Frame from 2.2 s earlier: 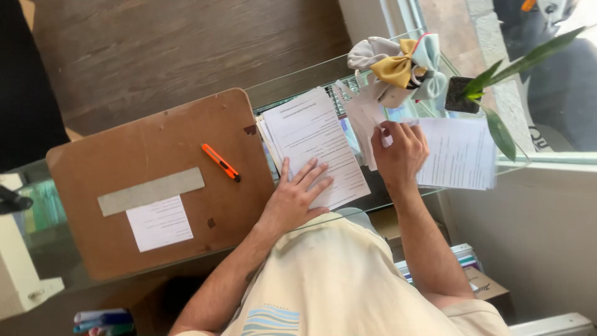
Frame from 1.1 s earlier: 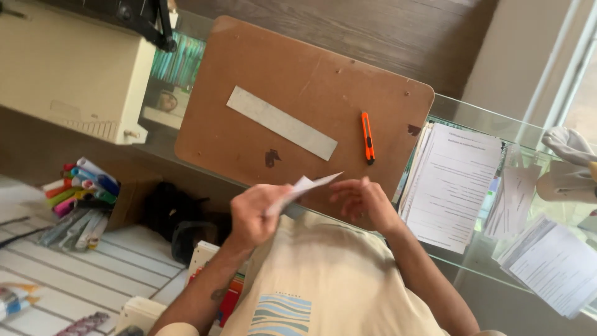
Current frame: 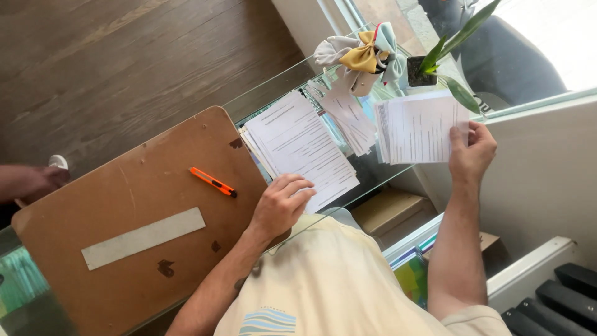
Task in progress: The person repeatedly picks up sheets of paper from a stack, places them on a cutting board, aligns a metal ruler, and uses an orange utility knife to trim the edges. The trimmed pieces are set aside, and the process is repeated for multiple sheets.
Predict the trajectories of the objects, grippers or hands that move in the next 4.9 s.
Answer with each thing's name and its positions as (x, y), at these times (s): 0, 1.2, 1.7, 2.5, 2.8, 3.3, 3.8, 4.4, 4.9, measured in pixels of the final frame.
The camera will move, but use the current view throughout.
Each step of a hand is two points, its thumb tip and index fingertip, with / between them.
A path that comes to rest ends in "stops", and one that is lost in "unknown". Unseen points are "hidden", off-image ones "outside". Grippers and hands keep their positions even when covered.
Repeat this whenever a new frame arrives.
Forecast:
metal ruler: (144, 239) (144, 239) (149, 239) (139, 188) (140, 232) (136, 228) (138, 224) (137, 223) (147, 218)
orange utility knife: (214, 182) (214, 182) (214, 182) (214, 182) (214, 182) (214, 182) (214, 182) (207, 177) (231, 171)
printed paper sheet: (303, 149) (283, 184) (157, 276) (140, 265) (143, 261) (159, 242) (159, 241) (152, 245) (161, 240)
left hand: (308, 194)/(314, 193) (229, 227)/(214, 208) (132, 282)/(103, 275) (124, 260)/(76, 255) (149, 272)/(141, 263) (177, 263)/(158, 255) (180, 260)/(160, 252) (183, 241)/(151, 217) (190, 236)/(163, 214)
right hand: (456, 126)/(460, 124) (289, 166)/(285, 144) (185, 234)/(169, 219) (174, 209)/(170, 182) (170, 233)/(146, 213) (160, 231)/(150, 214) (160, 225)/(152, 211) (191, 199)/(190, 187) (224, 178)/(218, 174)

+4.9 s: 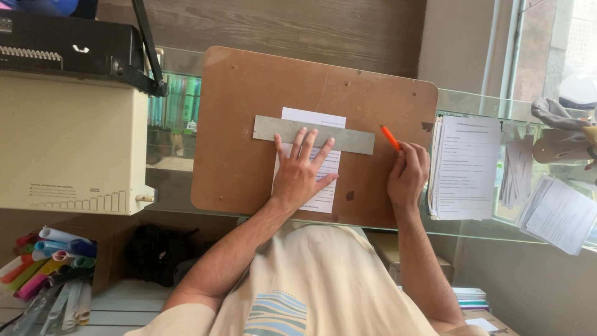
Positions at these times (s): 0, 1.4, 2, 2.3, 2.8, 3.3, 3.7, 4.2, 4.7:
orange utility knife: (396, 146) (312, 116) (302, 117) (303, 117) (310, 119) (360, 128) (406, 125) (399, 138) (399, 138)
printed paper sheet: (309, 161) (309, 161) (309, 161) (309, 161) (309, 161) (310, 160) (308, 161) (299, 173) (299, 172)
left hand: (339, 175)/(332, 141) (339, 173)/(332, 141) (339, 173)/(330, 143) (339, 173)/(330, 144) (339, 173)/(332, 140) (339, 173)/(333, 140) (339, 174)/(331, 142) (310, 137)/(315, 121) (299, 125)/(299, 119)
right hand: (402, 149)/(398, 142) (315, 122)/(307, 111) (308, 119)/(292, 116) (310, 120)/(292, 116) (322, 125)/(300, 117) (372, 132)/(354, 127) (403, 132)/(404, 112) (313, 190)/(315, 160) (314, 191)/(316, 163)

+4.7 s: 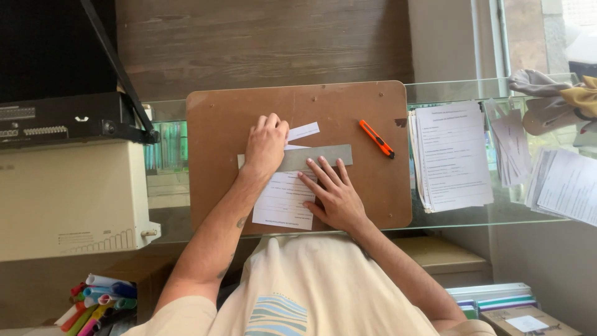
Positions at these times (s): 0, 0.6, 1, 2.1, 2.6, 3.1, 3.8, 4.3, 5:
metal ruler: (296, 160) (297, 161) (297, 161) (293, 158) (297, 154) (342, 130) (288, 152) stops
printed paper sheet: (285, 188) (289, 186) (289, 186) (278, 189) (249, 190) (282, 161) (293, 166) stops
narrow white paper strip: (294, 133) (353, 187) (501, 166) hidden hidden hidden hidden hidden hidden
left hand: (285, 144)/(282, 138) (351, 197)/(349, 193) (392, 206)/(392, 200) (317, 209)/(299, 190) (264, 201)/(258, 185) (276, 174)/(285, 164) (315, 175)/(302, 152) stops
right hand: (303, 203)/(299, 176) (359, 185)/(357, 174) (506, 162)/(515, 155) (329, 171)/(325, 145) (337, 172)/(326, 141) (356, 165)/(369, 140) (313, 163)/(309, 152) (318, 156)/(319, 145) (316, 157)/(320, 145)

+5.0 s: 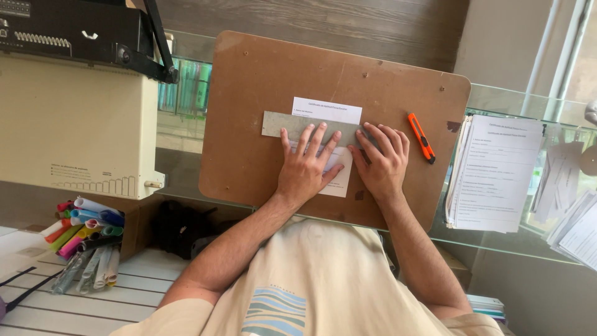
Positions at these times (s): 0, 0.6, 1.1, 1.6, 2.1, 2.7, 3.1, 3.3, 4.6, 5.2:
orange utility knife: (422, 138) (422, 138) (422, 138) (427, 134) (320, 115) (313, 114) (315, 114) (325, 116) (416, 133) (416, 133)
printed paper sheet: (323, 147) (322, 147) (322, 147) (323, 147) (323, 147) (324, 147) (324, 147) (323, 147) (322, 157) (319, 159)
left hand: (344, 165)/(340, 134) (343, 164)/(340, 133) (343, 164)/(339, 134) (342, 164)/(341, 134) (342, 162)/(339, 135) (342, 162)/(337, 135) (342, 162)/(338, 135) (342, 162)/(340, 133) (339, 165)/(332, 142) (315, 123)/(317, 98)
right hand: (350, 144)/(357, 133) (350, 144)/(358, 132) (398, 138)/(405, 127) (424, 140)/(432, 136) (336, 118)/(318, 114) (327, 116)/(310, 114) (331, 119)/(312, 113) (346, 119)/(323, 115) (347, 131)/(347, 115) (323, 165)/(325, 143)

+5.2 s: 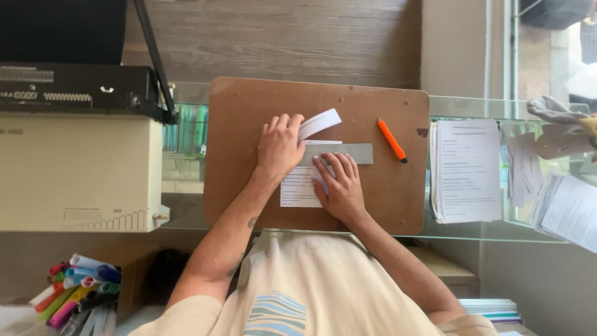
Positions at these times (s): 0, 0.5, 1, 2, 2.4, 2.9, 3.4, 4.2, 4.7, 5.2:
printed paper sheet: (311, 175) (310, 175) (310, 175) (310, 175) (320, 202) (390, 212) (515, 201) (572, 213) (583, 214) (583, 214)
printed paper sheet: (468, 171) (468, 171) (468, 171) (468, 171) (468, 171) (468, 171) (468, 171) (468, 171) (468, 171) (486, 172)
white paper strip with printed heading: (313, 125) (313, 114) (365, 209) (524, 163) hidden hidden hidden hidden hidden hidden
left hand: (302, 144)/(301, 122) (301, 135)/(306, 134) (367, 202)/(372, 206) (357, 189)/(360, 189) (368, 238)/(359, 217) (417, 247)/(423, 247) (364, 177)/(372, 159) (365, 168)/(358, 149) (464, 222)/(475, 214) (496, 232)/(504, 225)
right hand: (314, 179)/(314, 159) (344, 170)/(330, 162) (367, 216)/(367, 211) (525, 172)/(534, 170) (430, 197)/(427, 195) (427, 173)/(393, 183) (546, 212)/(547, 210) (594, 227)/outside (515, 191)/(516, 187) (549, 188)/(519, 197)

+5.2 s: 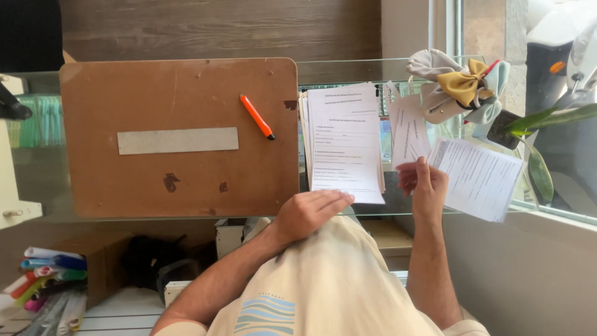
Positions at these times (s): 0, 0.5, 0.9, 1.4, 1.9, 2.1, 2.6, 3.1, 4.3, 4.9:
metal ruler: (178, 141) (178, 141) (207, 144) (197, 140) (240, 88) (228, 92) (179, 129) (173, 132) (178, 132) (179, 132)
printed paper sheet: (346, 145) (327, 164) (166, 169) (82, 166) (162, 157) (161, 151) (176, 153) stops
left hand: (343, 209)/(354, 201) (281, 201)/(268, 162) (139, 178)/(131, 169) (57, 173)/(46, 170) (139, 164)/(117, 141) (147, 157)/(106, 131) (196, 186)/(181, 157) (194, 166)/(177, 134) (192, 162)/(181, 136) (193, 162)/(182, 136)
right hand: (423, 158)/(400, 168) (337, 157)/(342, 154) (223, 153)/(220, 148) (208, 157)/(210, 133) (245, 129)/(261, 101) (238, 134)/(247, 105) (189, 145)/(185, 130) (193, 146)/(193, 130) (207, 140)/(204, 127) (208, 140)/(205, 128)

